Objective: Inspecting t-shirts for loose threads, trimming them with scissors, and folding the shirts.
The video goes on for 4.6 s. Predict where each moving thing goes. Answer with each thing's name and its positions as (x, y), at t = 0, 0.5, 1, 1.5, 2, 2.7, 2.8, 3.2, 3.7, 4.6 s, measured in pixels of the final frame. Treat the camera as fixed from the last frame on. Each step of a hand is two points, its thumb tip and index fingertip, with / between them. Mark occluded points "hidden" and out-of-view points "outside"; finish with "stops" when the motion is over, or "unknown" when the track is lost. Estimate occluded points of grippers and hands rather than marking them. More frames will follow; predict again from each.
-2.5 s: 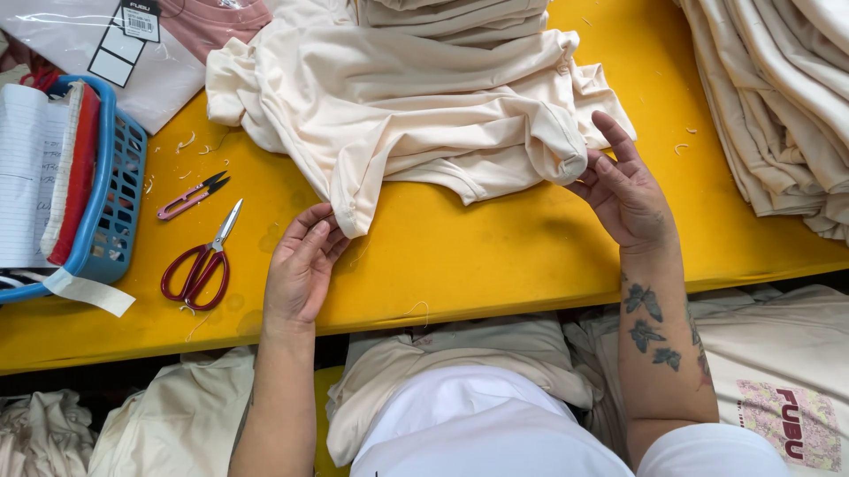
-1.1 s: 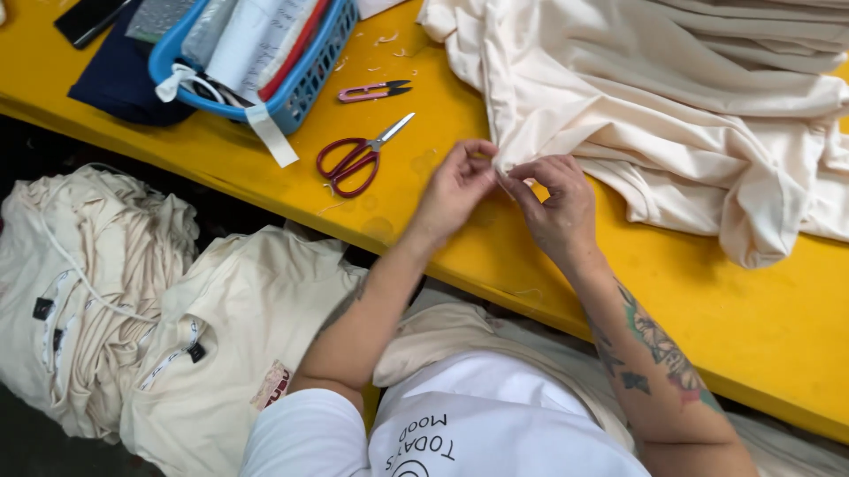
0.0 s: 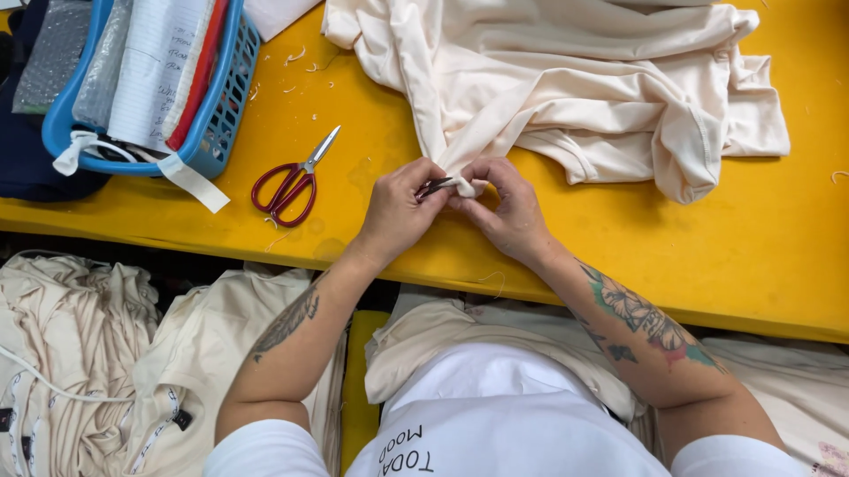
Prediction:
pink thread snips: (432, 188) (425, 194) (438, 188) (467, 199) (447, 201) (418, 166) stops
left hand: (447, 191)/(444, 184) (434, 204)/(443, 169) (450, 202)/(455, 167) (485, 188)/(478, 182) (456, 181)/(458, 168) (423, 174)/(429, 135) (423, 176)/(431, 141) (420, 179)/(430, 144) stops
right hand: (449, 204)/(463, 178) (461, 194)/(466, 186) (467, 187)/(479, 194) (495, 176)/(490, 175) (467, 170)/(476, 164) (460, 151)/(469, 149) (458, 154)/(467, 152) (451, 158)/(462, 156) (445, 163)/(459, 157) (438, 174)/(461, 160)

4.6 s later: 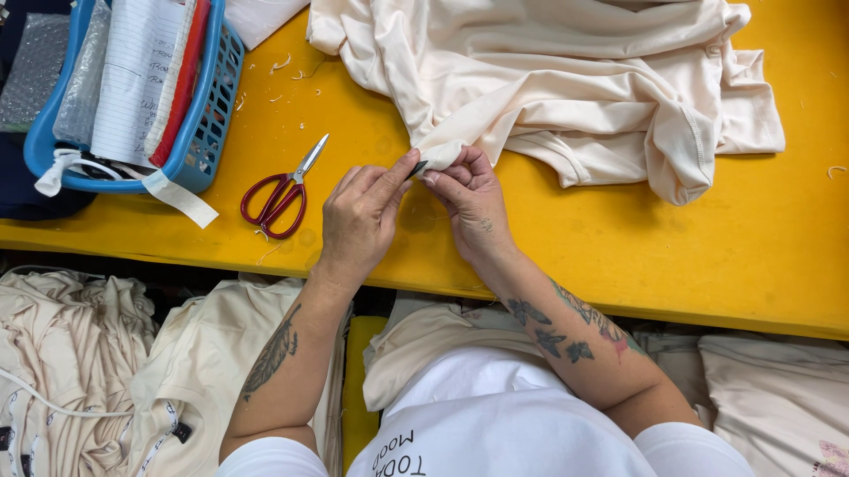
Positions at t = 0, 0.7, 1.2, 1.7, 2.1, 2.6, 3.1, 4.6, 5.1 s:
cream FUBU t-shirt: (554, 80) (555, 79) (558, 78) (557, 76) (558, 78) (557, 80) (559, 78) (541, 185) (594, 114)
pink thread snips: (411, 172) (415, 175) (408, 187) (401, 181) (410, 179) (416, 180) (399, 175) (281, 103) (281, 103)
left hand: (404, 182)/(416, 154) (410, 185)/(419, 153) (424, 184)/(427, 156) (422, 187)/(418, 162) (417, 184)/(413, 141) (411, 189)/(424, 157) (429, 181)/(417, 132) (372, 103)/(360, 103) unknown
right hand: (429, 177)/(452, 161) (426, 182)/(449, 163) (424, 187)/(446, 167) (428, 183)/(443, 167) (433, 175)/(440, 160) (433, 175)/(443, 164) (429, 181)/(436, 161) (741, 125)/(741, 142) unknown

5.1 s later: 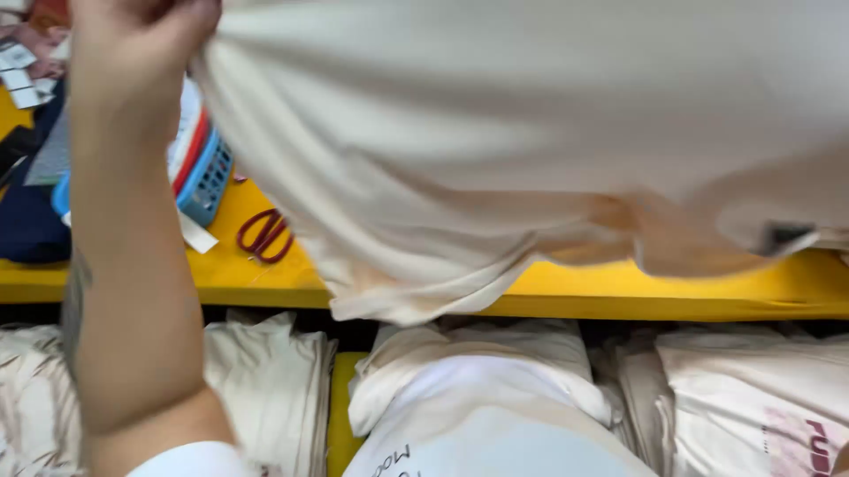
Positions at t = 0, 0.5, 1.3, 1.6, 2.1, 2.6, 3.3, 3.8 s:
cream FUBU t-shirt: (487, 155) (519, 51) (485, 218) (487, 222) (483, 210) (486, 207) (482, 219) (467, 215)

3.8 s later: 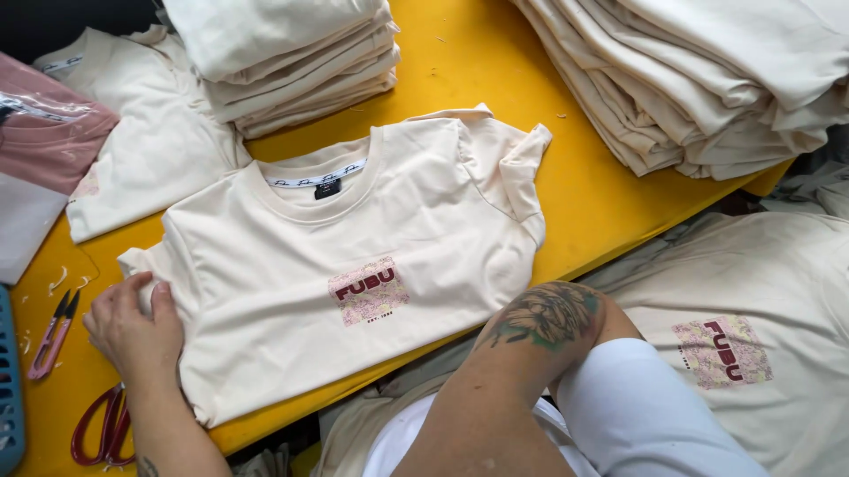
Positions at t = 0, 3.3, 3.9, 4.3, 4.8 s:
cream FUBU t-shirt: (352, 258) (355, 284) stops
left hand: (161, 286)/(148, 277) (134, 326)/(125, 328) (132, 323)/(122, 323) (134, 320)/(124, 321) (135, 302)/(108, 315)
right hand: (440, 431)/(384, 429) outside outside outside (354, 147)/(343, 98)

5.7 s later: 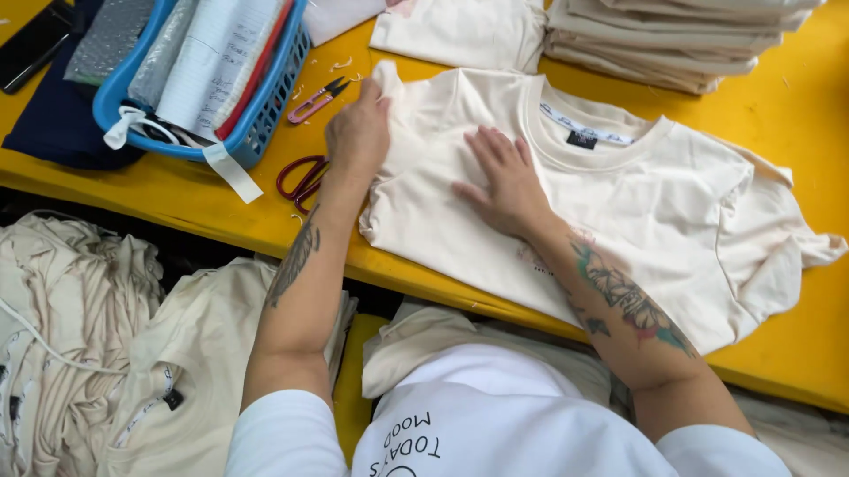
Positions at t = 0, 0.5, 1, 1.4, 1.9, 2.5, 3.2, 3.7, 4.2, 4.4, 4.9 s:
cream FUBU t-shirt: (577, 212) (591, 213) (609, 208) (602, 212) (608, 211) (572, 217) (570, 297) (559, 259) (562, 252) (564, 245) (569, 249)
left hand: (387, 99)/(380, 97) (514, 255)/(505, 223) (427, 187)/(436, 185) (403, 176)/(409, 172) (399, 186)/(406, 217) (412, 210)/(385, 170) (367, 286)/(379, 254) (430, 122)/(433, 120) (415, 99)/(410, 109) (437, 108)/(434, 118) (393, 140)/(403, 147)
right hand: (450, 191)/(463, 136) (547, 233)/(575, 184) (523, 213)/(520, 201) (526, 217)/(538, 217) (613, 167)/(590, 217) (753, 302)/(787, 317) (776, 422)/(769, 398) (796, 205)/(802, 213) (784, 210)/(782, 209) (788, 214)/(785, 208) (805, 237)/(783, 242)

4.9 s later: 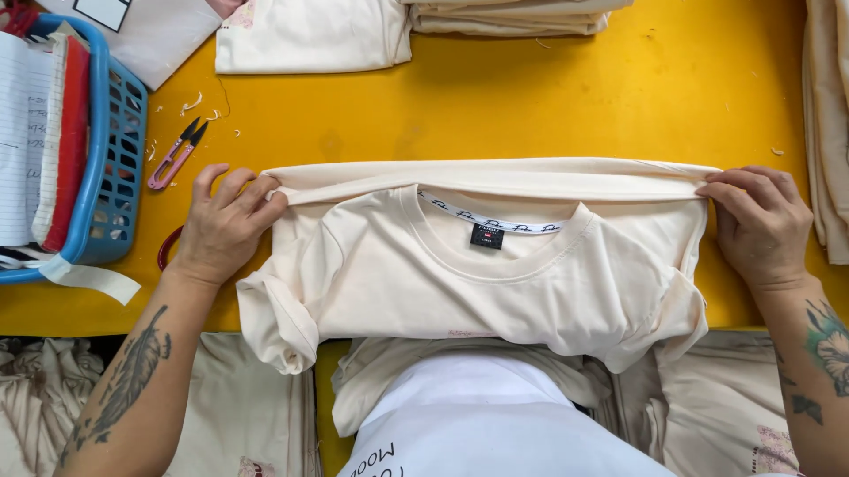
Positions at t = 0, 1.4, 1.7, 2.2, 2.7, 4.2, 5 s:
cream FUBU t-shirt: (484, 258) (482, 245) (477, 246) (479, 246) (478, 240) (496, 231) (423, 240)
left hand: (260, 194)/(275, 197) (286, 170)/(305, 144) (269, 158)/(279, 144) (261, 155)/(266, 152) (263, 154)/(262, 133) (349, 233)/(339, 183) unknown
right hand: (721, 180)/(701, 188) (656, 165)/(670, 150) (619, 181)/(644, 144) (566, 241)/(562, 195) (596, 232)/(596, 189) (645, 282)/(659, 277) (665, 339)/(661, 320)

